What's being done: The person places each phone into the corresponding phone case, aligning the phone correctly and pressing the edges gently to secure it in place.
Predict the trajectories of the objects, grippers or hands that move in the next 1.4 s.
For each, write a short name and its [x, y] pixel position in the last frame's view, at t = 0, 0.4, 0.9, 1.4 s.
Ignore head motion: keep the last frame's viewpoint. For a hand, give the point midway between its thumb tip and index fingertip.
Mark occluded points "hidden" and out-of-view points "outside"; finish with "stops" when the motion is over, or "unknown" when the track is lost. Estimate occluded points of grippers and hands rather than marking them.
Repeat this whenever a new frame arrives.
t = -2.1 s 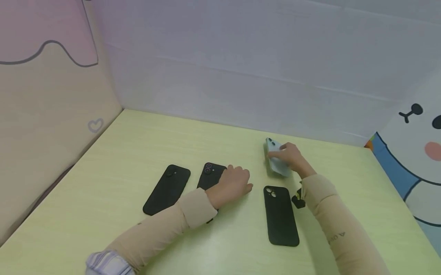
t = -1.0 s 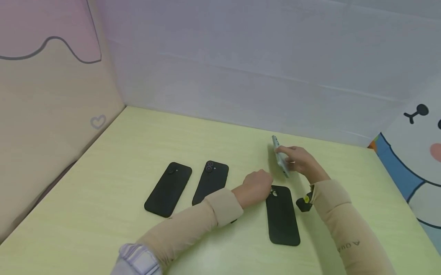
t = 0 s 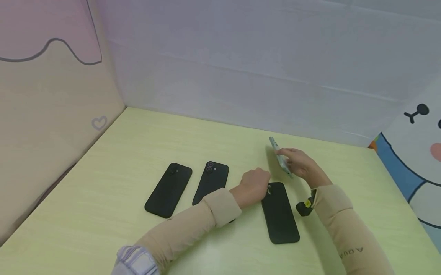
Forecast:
black phone case: [280, 212] [277, 211] [274, 208] [268, 201]
left hand: [263, 185] [259, 186] [261, 182] [255, 174]
right hand: [278, 151] [280, 151] [292, 156] [290, 155]

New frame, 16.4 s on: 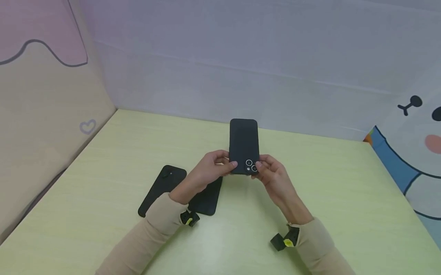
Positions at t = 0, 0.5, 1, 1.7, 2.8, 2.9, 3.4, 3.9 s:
black phone case: [244, 147] [243, 151] [248, 161] [250, 168] [250, 175] stops
left hand: [235, 161] [233, 165] [238, 173] [239, 171] [241, 188] [240, 190] [238, 195] [237, 195]
right hand: [253, 161] [254, 160] [258, 160] [260, 168] [259, 180] [257, 181] [257, 187] [256, 188]

